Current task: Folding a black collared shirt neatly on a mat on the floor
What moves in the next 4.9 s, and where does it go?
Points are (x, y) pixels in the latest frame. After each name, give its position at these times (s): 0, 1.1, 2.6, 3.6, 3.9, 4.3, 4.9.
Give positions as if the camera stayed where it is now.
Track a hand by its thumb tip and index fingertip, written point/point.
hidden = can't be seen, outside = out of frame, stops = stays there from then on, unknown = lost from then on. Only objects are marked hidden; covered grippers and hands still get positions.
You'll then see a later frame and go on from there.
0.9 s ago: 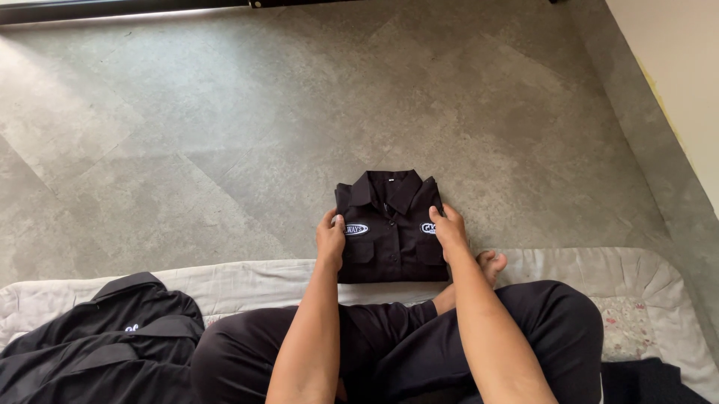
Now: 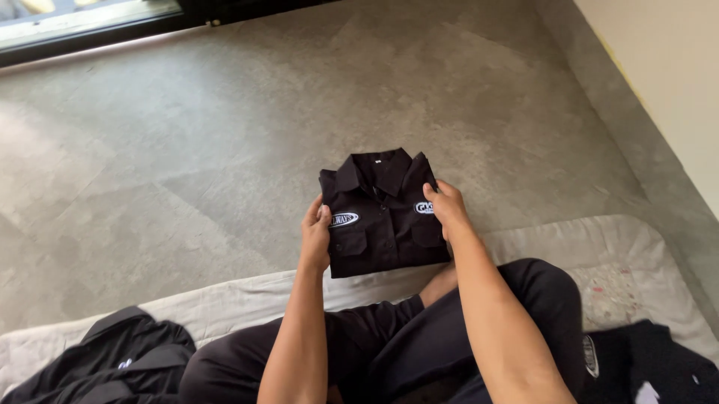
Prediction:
folded black collared shirt with white logos: (384, 218) outside outside outside outside stops
left hand: (325, 206)/(324, 195) (680, 343)/(686, 329) (645, 379)/(610, 335) outside/(600, 381) outside/(636, 388) outside outside
right hand: (425, 182)/(428, 180) outside outside outside outside outside outside

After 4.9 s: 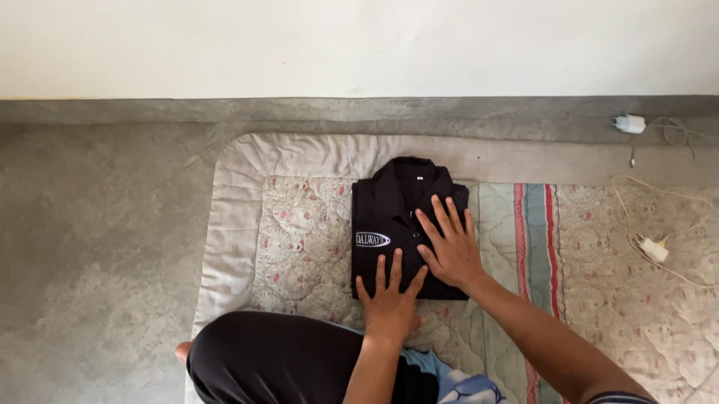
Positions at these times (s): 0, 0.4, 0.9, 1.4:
left hand: (422, 320)/(424, 265) (429, 318)/(413, 257) (417, 318)/(396, 264) (421, 314)/(395, 262)
right hand: (417, 246)/(418, 211) (416, 245)/(417, 210) (383, 228)/(368, 207) (384, 228)/(371, 205)

